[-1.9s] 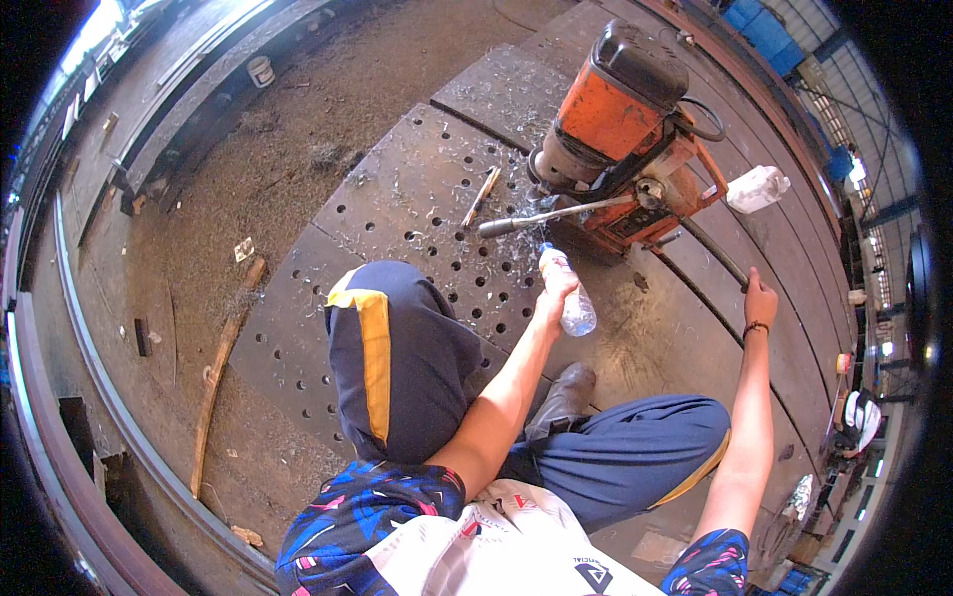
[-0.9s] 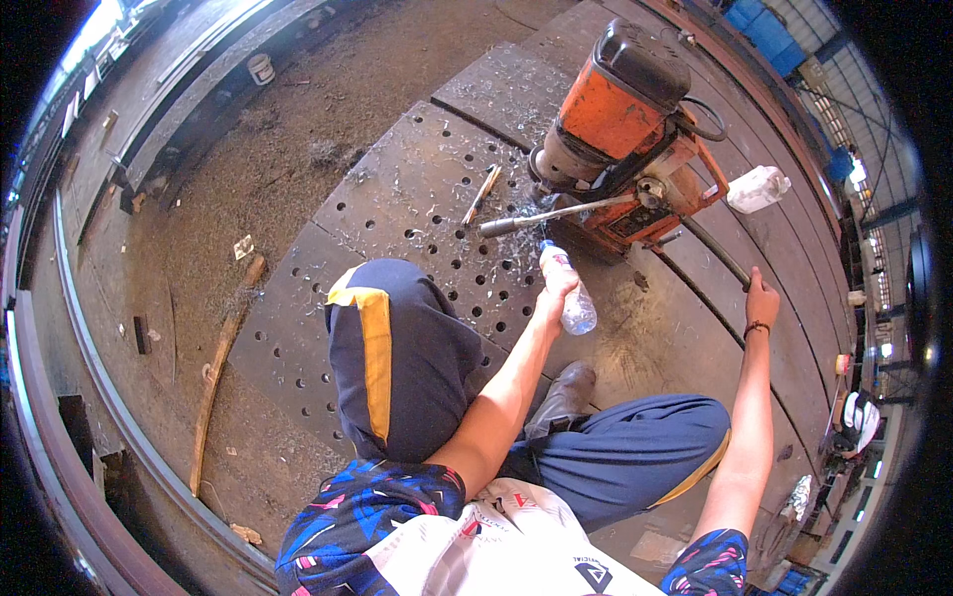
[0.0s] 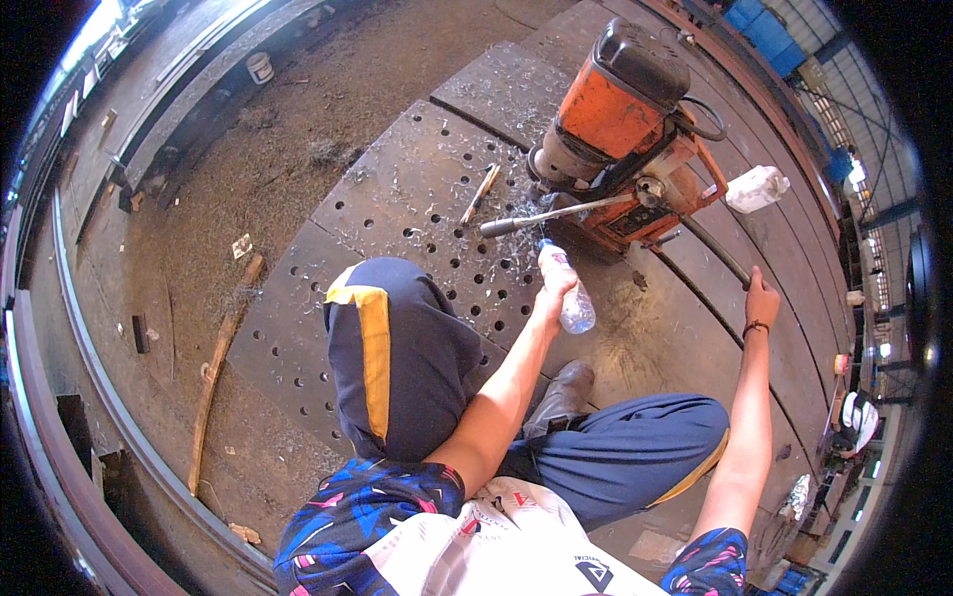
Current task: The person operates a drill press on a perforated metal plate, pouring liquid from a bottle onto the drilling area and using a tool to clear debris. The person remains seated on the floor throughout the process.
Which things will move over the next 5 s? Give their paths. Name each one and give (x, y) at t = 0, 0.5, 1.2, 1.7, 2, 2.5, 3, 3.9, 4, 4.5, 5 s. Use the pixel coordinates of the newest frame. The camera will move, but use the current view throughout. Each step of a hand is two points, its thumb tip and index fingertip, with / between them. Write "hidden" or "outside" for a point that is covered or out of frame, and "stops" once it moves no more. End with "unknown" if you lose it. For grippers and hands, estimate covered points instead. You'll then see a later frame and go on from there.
clear plastic bottle with blue cap: (566, 288) (566, 287) (566, 287) (565, 287) (566, 287) (566, 287) (567, 289) (593, 308) (597, 323) stops
orange magnetic drill press: (630, 149) (629, 149) (630, 149) (629, 148) (629, 148) (630, 149) (630, 152) (606, 152) (606, 152) (623, 146) (614, 143)
left hand: (572, 280)/(571, 277) (572, 280)/(571, 277) (572, 278)/(570, 276) (572, 279)/(571, 276) (571, 278)/(568, 276) (570, 279)/(567, 276) (573, 281)/(572, 278) (592, 332)/(577, 299) (589, 337)/(582, 305) (488, 115)/(499, 100) (776, 338)/(789, 298)
right hand: (755, 266)/(756, 282) (756, 265)/(756, 282) (758, 265)/(757, 284) (758, 265)/(758, 281) (758, 264)/(758, 280) (761, 263)/(759, 278) (763, 265)/(761, 283) (683, 293)/(668, 307) (660, 291)/(644, 305) (632, 288)/(620, 299) (713, 334)/(708, 339)

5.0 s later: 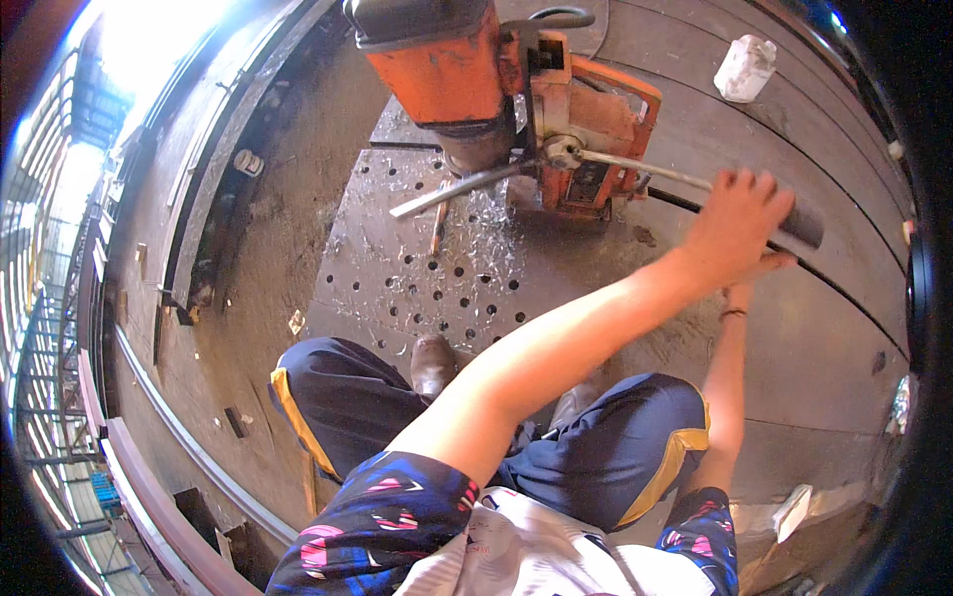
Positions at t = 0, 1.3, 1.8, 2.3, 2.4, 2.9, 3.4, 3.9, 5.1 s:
orange magnetic drill press: (524, 107) (519, 116) (523, 111) (507, 113) (527, 114) (521, 113) (544, 123) (556, 129) (606, 133)
small wooden-handled brush: (439, 223) (439, 223) (439, 223) (439, 223) (439, 223) (439, 223) (439, 223) (439, 223) (441, 202)
left hand: (794, 271)/(794, 207) (632, 322)/(631, 273) (614, 303)/(613, 278) (337, 131)/(335, 124) (337, 27)/(336, 21) outside outside outside (443, 238)/(439, 236)
right hand: (746, 262)/(744, 267) (625, 103)/(609, 113) (639, 225)/(639, 224) (689, 251)/(704, 246) (692, 245)/(707, 243) (661, 303)/(673, 301) (729, 232)/(741, 230) (717, 281)/(728, 274) (695, 323)/(710, 339)

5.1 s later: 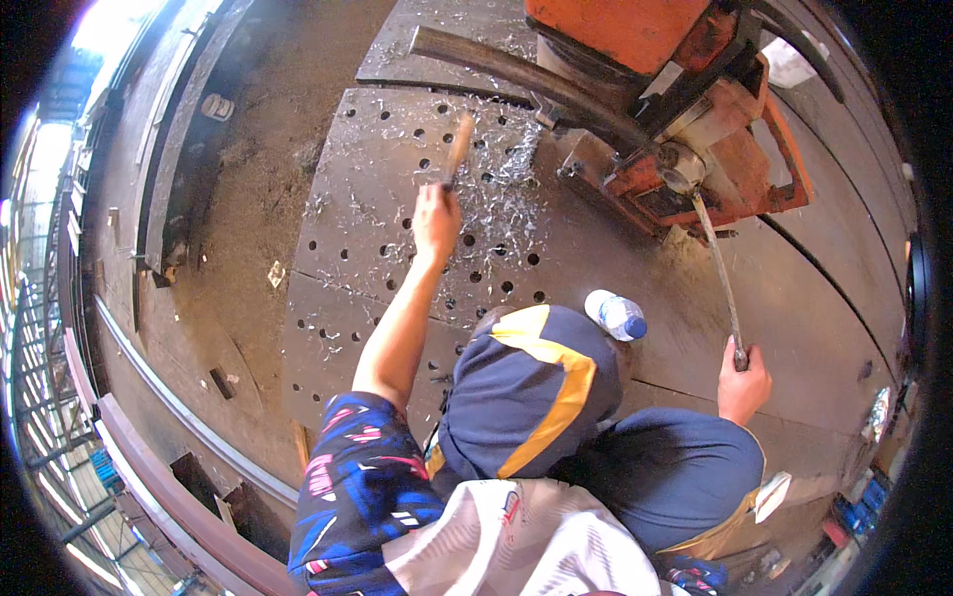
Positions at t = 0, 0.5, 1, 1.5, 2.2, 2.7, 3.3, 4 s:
orange magnetic drill press: (670, 104) (671, 101) (677, 106) (693, 121) (679, 116) stops
small wooden-handled brush: (456, 155) (350, 193) (510, 174) (308, 173) (326, 146) (551, 231) (559, 238) (544, 149)
left hand: (456, 197)/(450, 195) (373, 216)/(369, 221) (495, 203)/(496, 186) (294, 193)/(293, 198) (346, 155)/(343, 159) (507, 249)/(517, 237) (507, 237)/(530, 223) (509, 170)/(519, 154)

